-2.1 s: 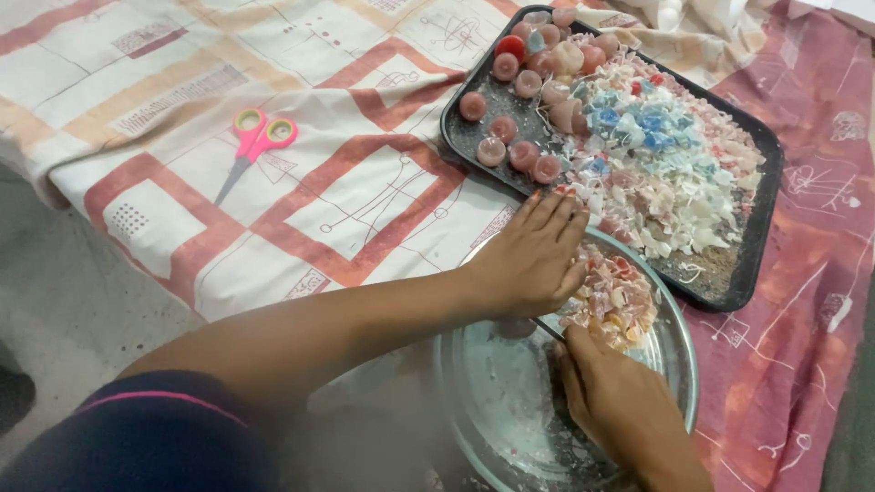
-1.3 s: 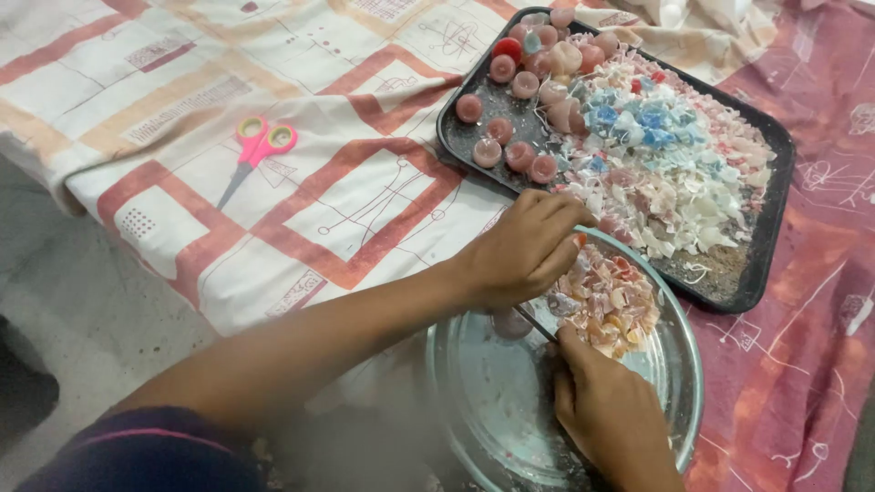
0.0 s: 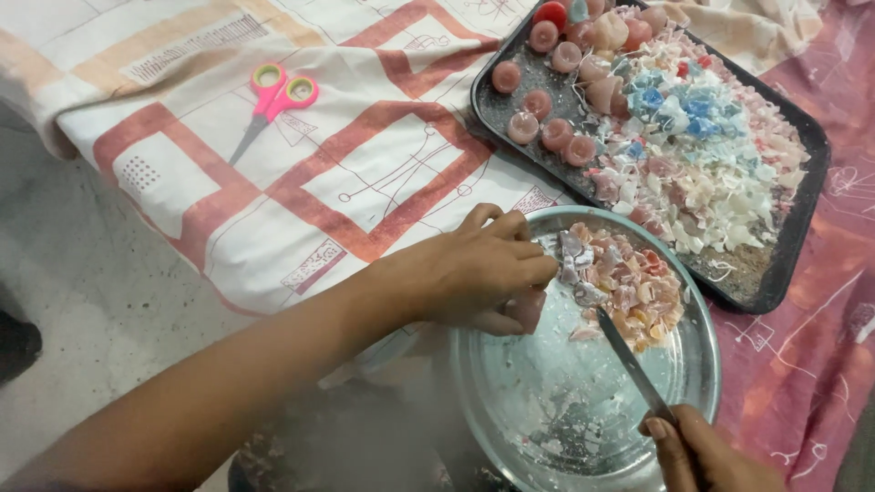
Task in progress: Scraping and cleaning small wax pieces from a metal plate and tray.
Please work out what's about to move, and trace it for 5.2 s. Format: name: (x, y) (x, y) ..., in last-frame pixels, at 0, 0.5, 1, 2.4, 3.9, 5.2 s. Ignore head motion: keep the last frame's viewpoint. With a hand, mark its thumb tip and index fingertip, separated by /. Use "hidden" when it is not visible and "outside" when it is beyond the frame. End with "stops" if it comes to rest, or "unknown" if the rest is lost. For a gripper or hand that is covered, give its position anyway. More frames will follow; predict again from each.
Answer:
knife with a cream handle: (647, 390) (626, 379) (583, 342) (582, 336) (572, 338) (571, 332)
round pink wax piece: (524, 309) (550, 318) (550, 316) hidden (542, 318) (542, 318)
left hand: (516, 329)/(531, 291) (529, 337)/(562, 300) (532, 346)/(560, 299) (638, 292)/(631, 209) (626, 284)/(619, 211) (617, 260)/(615, 203)
right hand: (654, 417)/(655, 420) (632, 410)/(634, 410) (582, 364)/(601, 366) (575, 362)/(577, 338) (571, 366)/(584, 353) (568, 345)/(583, 354)

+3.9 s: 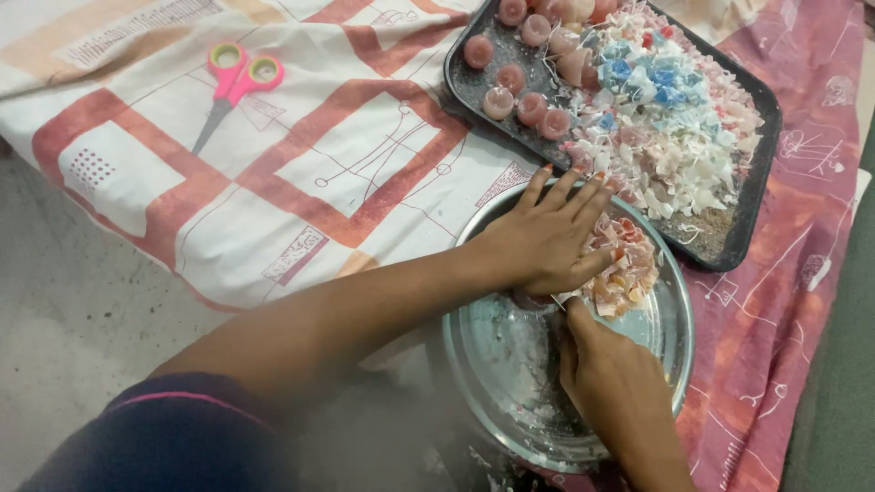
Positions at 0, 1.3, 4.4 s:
knife with a cream handle: (562, 307) (561, 302) (544, 302)
left hand: (610, 253)/(601, 184) (601, 231)/(597, 177) (340, 76)/(324, 30)
right hand: (562, 334)/(574, 322) (558, 314)/(572, 322) (548, 323)/(559, 323)

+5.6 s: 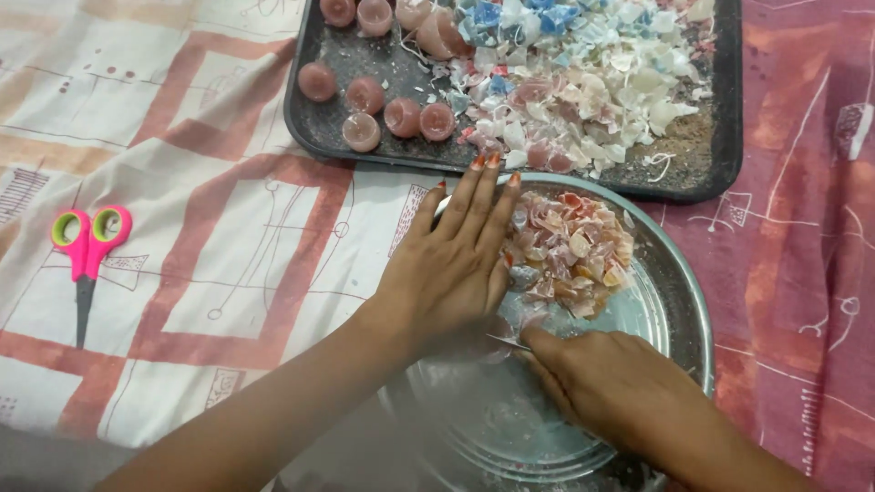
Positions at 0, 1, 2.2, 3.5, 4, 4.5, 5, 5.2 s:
knife with a cream handle: (520, 346) (507, 346) (604, 361) hidden hidden hidden hidden hidden
round pink wax piece: (485, 342) (478, 349) (496, 394) hidden hidden hidden hidden hidden
left hand: (505, 258)/(507, 181) (490, 383)/(482, 332) (461, 433)/(494, 378) (550, 370)/(597, 348) (504, 351)/(529, 355) (549, 348)/(560, 322) (538, 345)/(551, 311) (536, 344)/(548, 313)
right hand: (535, 367)/(535, 349) (532, 378)/(528, 336) (621, 407)/(617, 377) (522, 360)/(550, 280) (696, 308)/(578, 379) (597, 318)/(601, 443) (499, 330)/(546, 466) (458, 340)/(517, 464)

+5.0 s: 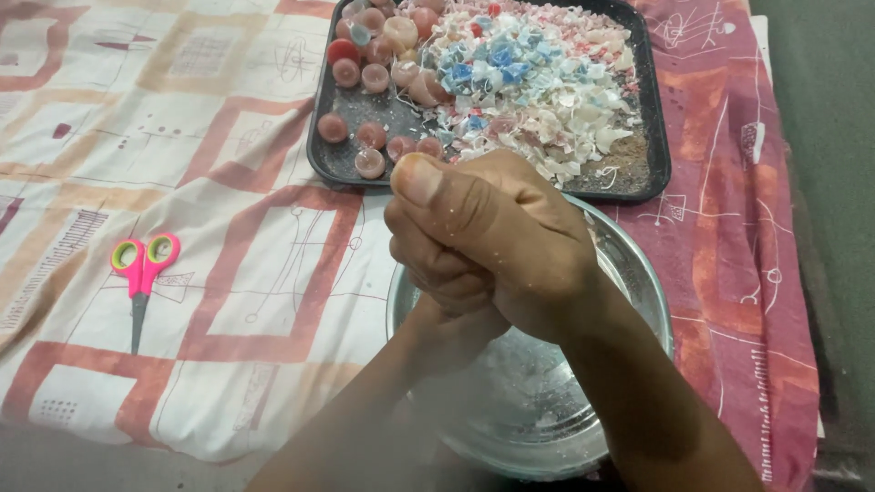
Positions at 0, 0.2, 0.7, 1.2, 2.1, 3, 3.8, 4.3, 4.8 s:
knife with a cream handle: hidden hidden hidden (529, 344) (574, 331) (648, 346) (538, 320) (523, 328) (521, 338)
round pink wax piece: hidden hidden hidden (469, 332) (464, 313) hidden (469, 302) (466, 310) hidden
left hand: (514, 300)/(522, 274) (514, 303)/(522, 279) (529, 314)/(539, 292) (497, 374)/(462, 314) (430, 346)/(458, 296) (499, 322)/(478, 288) (487, 311)/(462, 285) (480, 308)/(456, 296) (508, 238)/(502, 178)
right hand: (438, 163)/(484, 270) (420, 176)/(469, 276) (437, 201)/(484, 290) (731, 354)/(708, 409) (830, 326)/(763, 389) (850, 417)/(845, 456) (584, 374)/(592, 338) (552, 374)/(553, 321) (550, 376)/(542, 325)

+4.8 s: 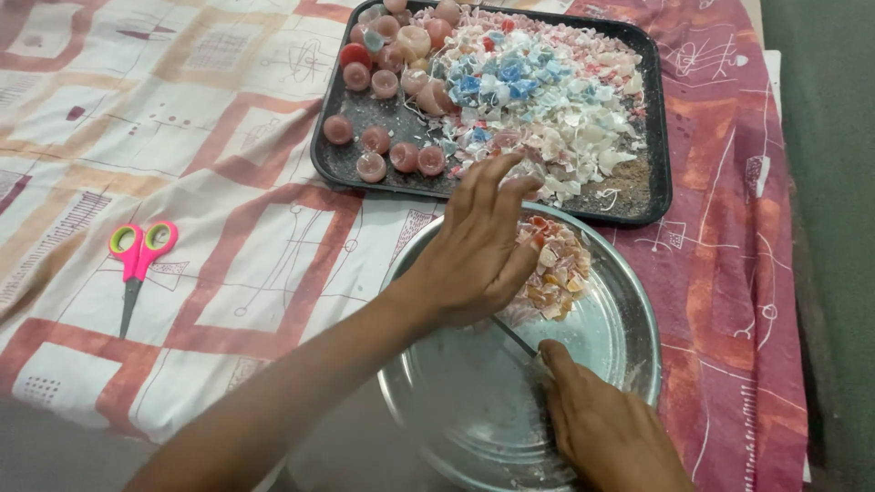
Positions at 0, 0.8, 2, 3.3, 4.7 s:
knife with a cream handle: (525, 347) (521, 338) (515, 339) (512, 325) (523, 398)
round pink wax piece: hidden hidden (418, 302) (418, 302) (404, 285)
left hand: (524, 247)/(524, 185) (530, 248)/(542, 193) (528, 268)/(538, 206) (518, 258)/(555, 211) (420, 300)/(420, 257)
right hand: (551, 389)/(548, 337) (559, 387)/(540, 334) (532, 369)/(547, 358) (525, 354)/(543, 341) (567, 428)/(547, 392)

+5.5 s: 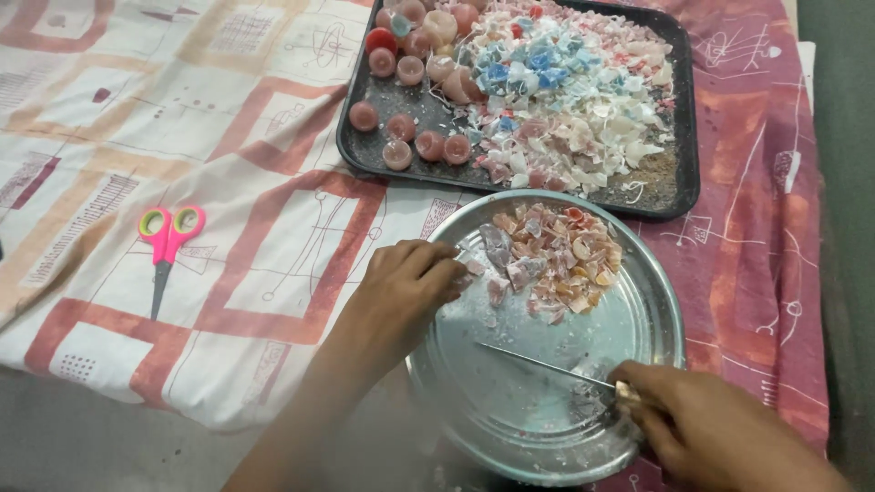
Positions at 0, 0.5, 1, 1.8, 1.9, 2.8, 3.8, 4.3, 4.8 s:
knife with a cream handle: (588, 380) (561, 319) (554, 315) (552, 332) (543, 331) (514, 335) (511, 319) (513, 331) (510, 323)
round pink wax piece: (457, 279) (453, 325) (463, 329) (484, 316) (484, 309) (474, 311) stops
left hand: (456, 300)/(463, 272) (457, 339)/(451, 309) (464, 348)/(465, 309) (498, 344)/(494, 325) (501, 330)/(480, 306) (557, 260)/(545, 186) (554, 240)/(556, 180) (538, 256)/(548, 208) (563, 232)/(555, 176)
right hand: (626, 407)/(615, 389) (594, 362)/(591, 347) (577, 345)/(590, 337) (556, 363)/(562, 346) (549, 366)/(558, 350) (529, 369)/(536, 349) (536, 364)/(536, 336) (520, 353)/(535, 344) (531, 371)/(530, 332)

